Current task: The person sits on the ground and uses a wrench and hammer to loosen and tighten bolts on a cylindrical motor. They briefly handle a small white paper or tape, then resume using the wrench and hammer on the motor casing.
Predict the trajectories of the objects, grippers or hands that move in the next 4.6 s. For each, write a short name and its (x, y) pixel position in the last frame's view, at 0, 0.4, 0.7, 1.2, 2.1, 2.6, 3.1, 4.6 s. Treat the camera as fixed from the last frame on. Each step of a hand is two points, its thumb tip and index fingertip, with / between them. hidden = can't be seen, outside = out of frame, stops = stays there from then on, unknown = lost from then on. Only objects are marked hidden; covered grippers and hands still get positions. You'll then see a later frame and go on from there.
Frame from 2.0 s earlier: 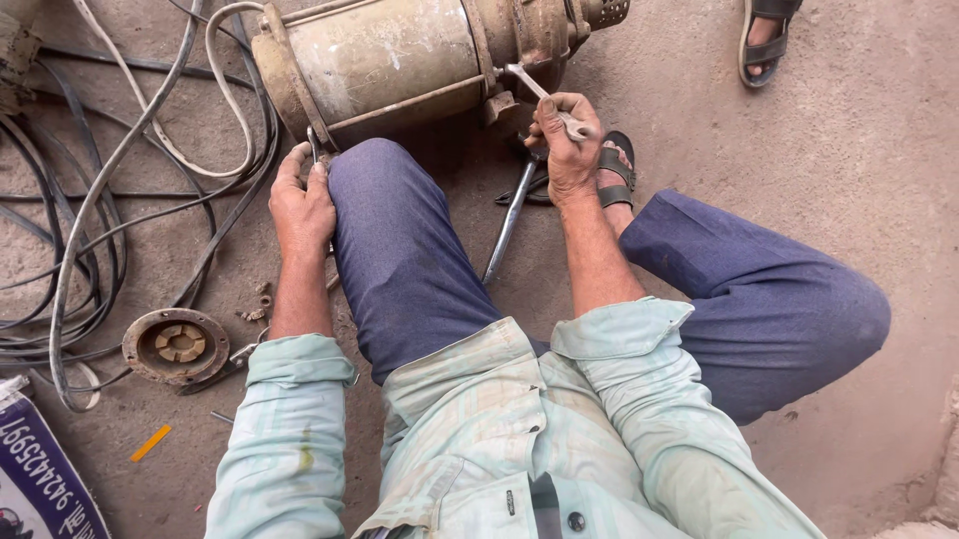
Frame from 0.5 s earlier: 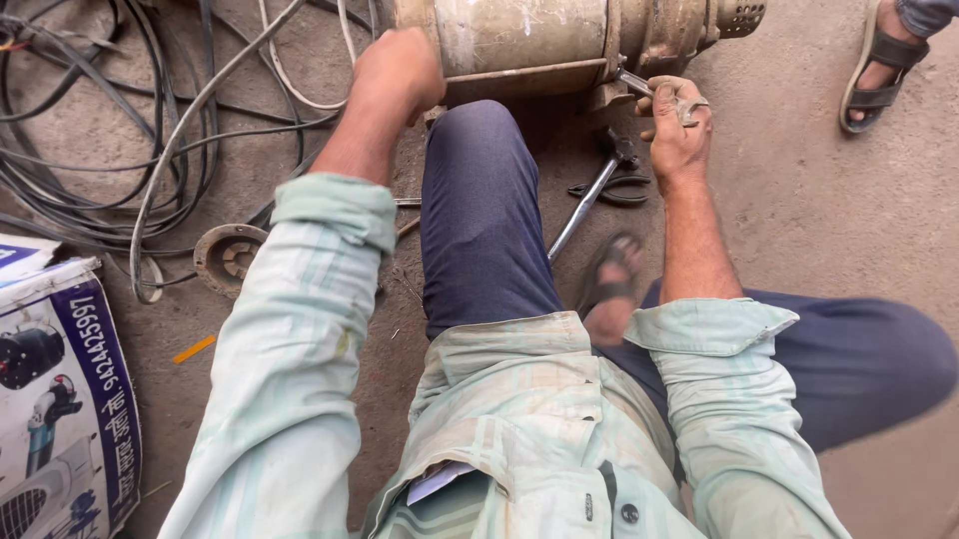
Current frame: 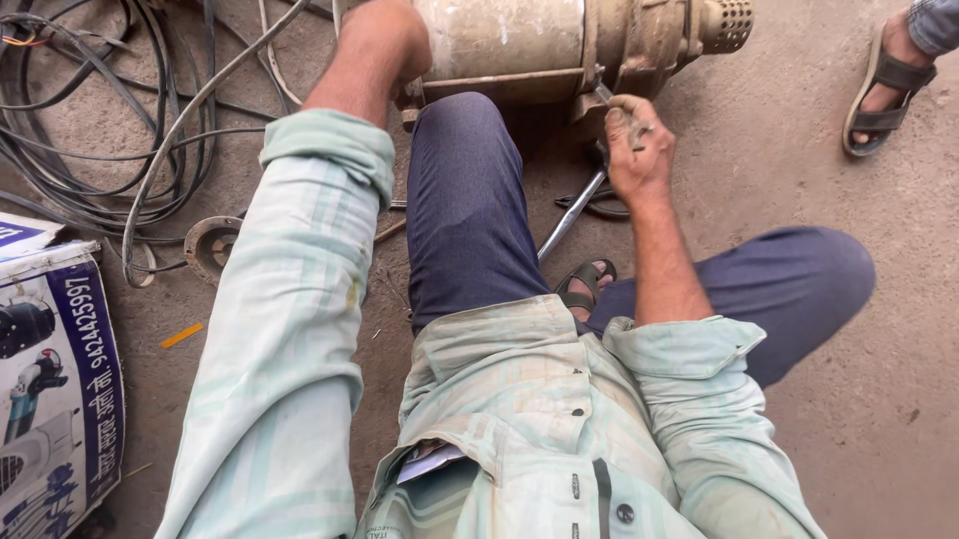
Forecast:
long combination wrench: (620, 111) (646, 86) (650, 98) (651, 91) (658, 22) (648, 17) (679, 34) (654, 22)
small silver wrench: hidden (400, 81) (398, 83) (401, 85) (416, 89) (416, 111) stops
left hand: (399, 68)/(402, 76) (391, 99)/(378, 92) (390, 98)/(377, 100) (396, 106)/(383, 94) (419, 115)/(413, 113) (423, 126)/(411, 105) stops
right hand: (613, 103)/(615, 103) (653, 76)/(639, 78) (649, 94)/(641, 91) (647, 93)/(635, 89) outside/(652, 16) outside outside outside

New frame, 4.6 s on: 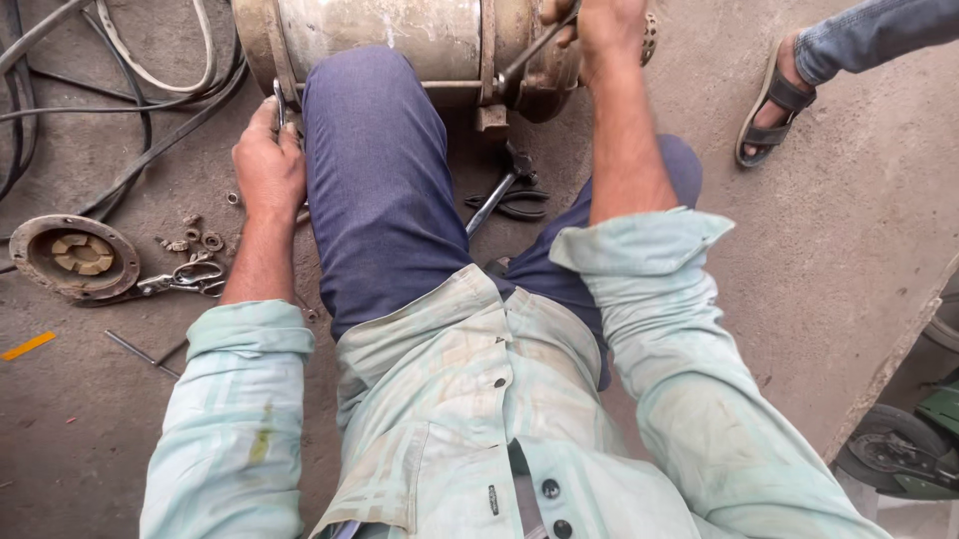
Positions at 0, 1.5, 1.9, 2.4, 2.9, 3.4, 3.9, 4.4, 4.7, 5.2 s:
long combination wrench: (548, 34) (573, 88) (543, 79) outside (554, 35) (537, 42) outside (561, 12) (587, 57) (554, 94)
right hand: outside (642, 11)/(611, 4) (584, 36)/(554, 34) outside outside (616, 15)/(586, 4) outside unknown

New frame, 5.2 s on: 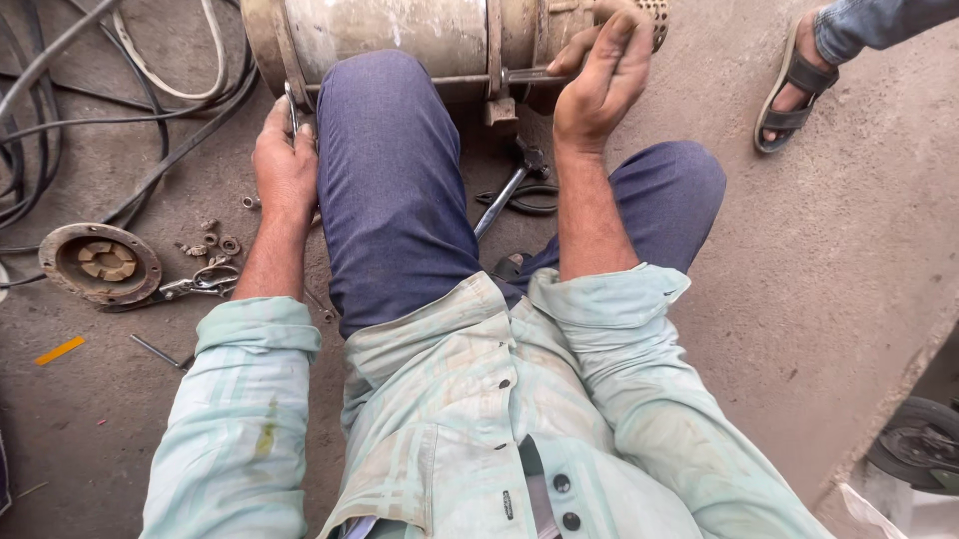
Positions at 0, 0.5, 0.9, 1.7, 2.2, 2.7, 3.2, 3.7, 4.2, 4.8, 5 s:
long combination wrench: (557, 75) outside outside (612, 171) (620, 212) stops
small silver wrench: (291, 112) (297, 131) (295, 135) (285, 115) (271, 115) (281, 117) stops
ball-peen hammer with steel handle: (502, 199) (502, 199) (502, 199) (502, 199) (492, 203) (658, 163) (582, 105) (591, 129) (515, 134) (559, 140) (720, 152)
left hand: (304, 126)/(284, 94) (309, 144)/(289, 110) (306, 148)/(286, 116) (301, 132)/(289, 104) (286, 131)/(271, 107) (293, 128)/(280, 102) stops
right hand: (624, 29)/(596, 19) outside/(620, 8) outside (643, 88)/(644, 104) (453, 219)/(480, 224) (582, 174)/(600, 182) (548, 158)/(564, 165) (542, 178)/(558, 185) (508, 174)/(532, 176) (521, 176)/(537, 182) (630, 163)/(644, 177)

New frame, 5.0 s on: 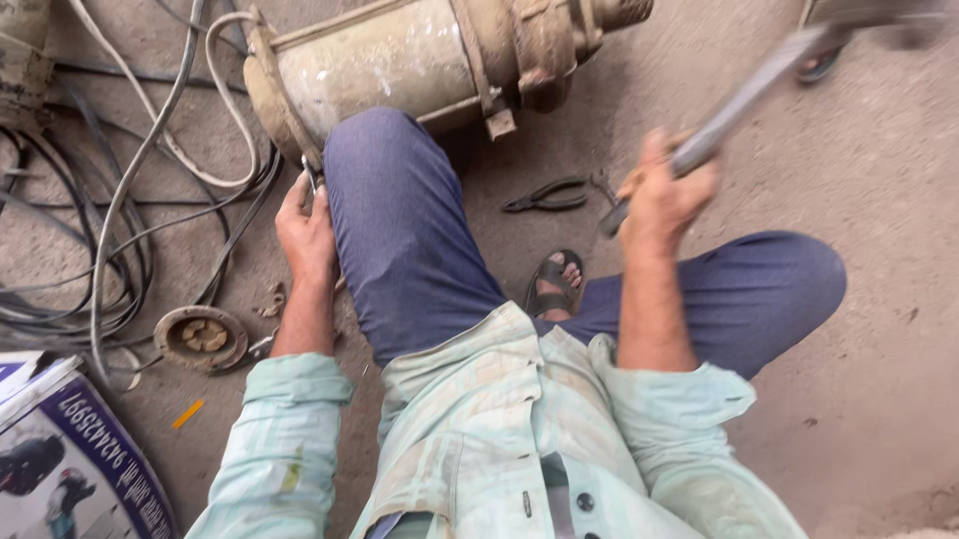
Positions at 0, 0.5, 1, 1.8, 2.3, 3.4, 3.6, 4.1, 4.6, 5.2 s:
long combination wrench: (607, 192) (607, 192) (607, 192) (607, 192) (607, 192) (607, 192) (607, 192) (607, 192) (623, 190) (611, 138)
small silver wrench: (310, 180) (309, 179) (311, 180) (309, 181) (310, 182) (314, 185) (316, 184) (296, 176) (289, 179) (306, 184)
ball-peen hammer with steel handle: (734, 108) (575, 117) (560, 137) (823, 91) (691, 94) (685, 96) (547, 134) (587, 172) (575, 189) (575, 189)
right hand: (644, 139)/(664, 149) (558, 164)/(584, 166) (540, 168)/(559, 162) (699, 114)/(718, 125) (626, 145)/(642, 149) (622, 155)/(637, 159) (553, 157)/(575, 157) (556, 191)/(569, 197) (608, 223)/(628, 208) (602, 161)/(613, 162)

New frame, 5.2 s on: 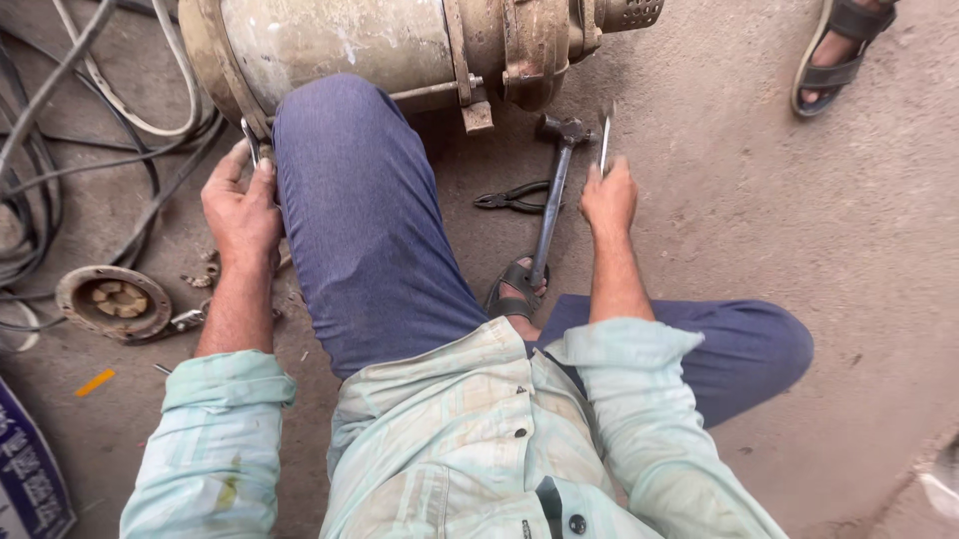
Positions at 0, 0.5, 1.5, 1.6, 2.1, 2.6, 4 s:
long combination wrench: (604, 156) (411, 208) (429, 21) outside (462, 7) (495, 58) outside
small silver wrench: (252, 147) (263, 141) (289, 161) (296, 168) (298, 173) (290, 160) (298, 166)
left hand: (268, 162)/(255, 137) (281, 156)/(265, 132) (306, 172)/(272, 137) (312, 183)/(283, 148) (316, 187)/(287, 151) (310, 174)/(279, 140) (316, 177)/(285, 143)
right hand: (591, 168)/(602, 171) (578, 180)/(582, 165) outside outside unknown

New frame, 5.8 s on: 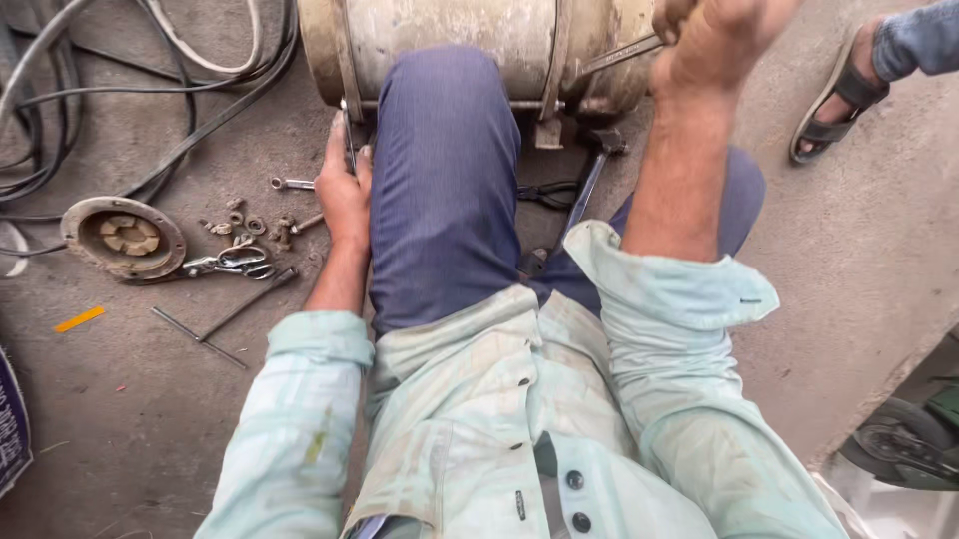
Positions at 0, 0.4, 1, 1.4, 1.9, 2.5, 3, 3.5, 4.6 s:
long combination wrench: hidden (605, 118) (583, 135) (594, 100) (620, 116) (614, 95) (628, 87) (620, 102) hidden
small silver wrench: (348, 136) (340, 124) (348, 137) (349, 143) (338, 124) (341, 84) (328, 88) (257, 104) (310, 112)
left hand: (364, 151)/(337, 113) (357, 137)/(332, 100) (362, 147)/(337, 112) (363, 154)/(336, 116) (353, 135)/(331, 99) (355, 102)/(333, 69) (332, 115)/(317, 107) (260, 125)/(248, 110) (357, 127)/(332, 138)

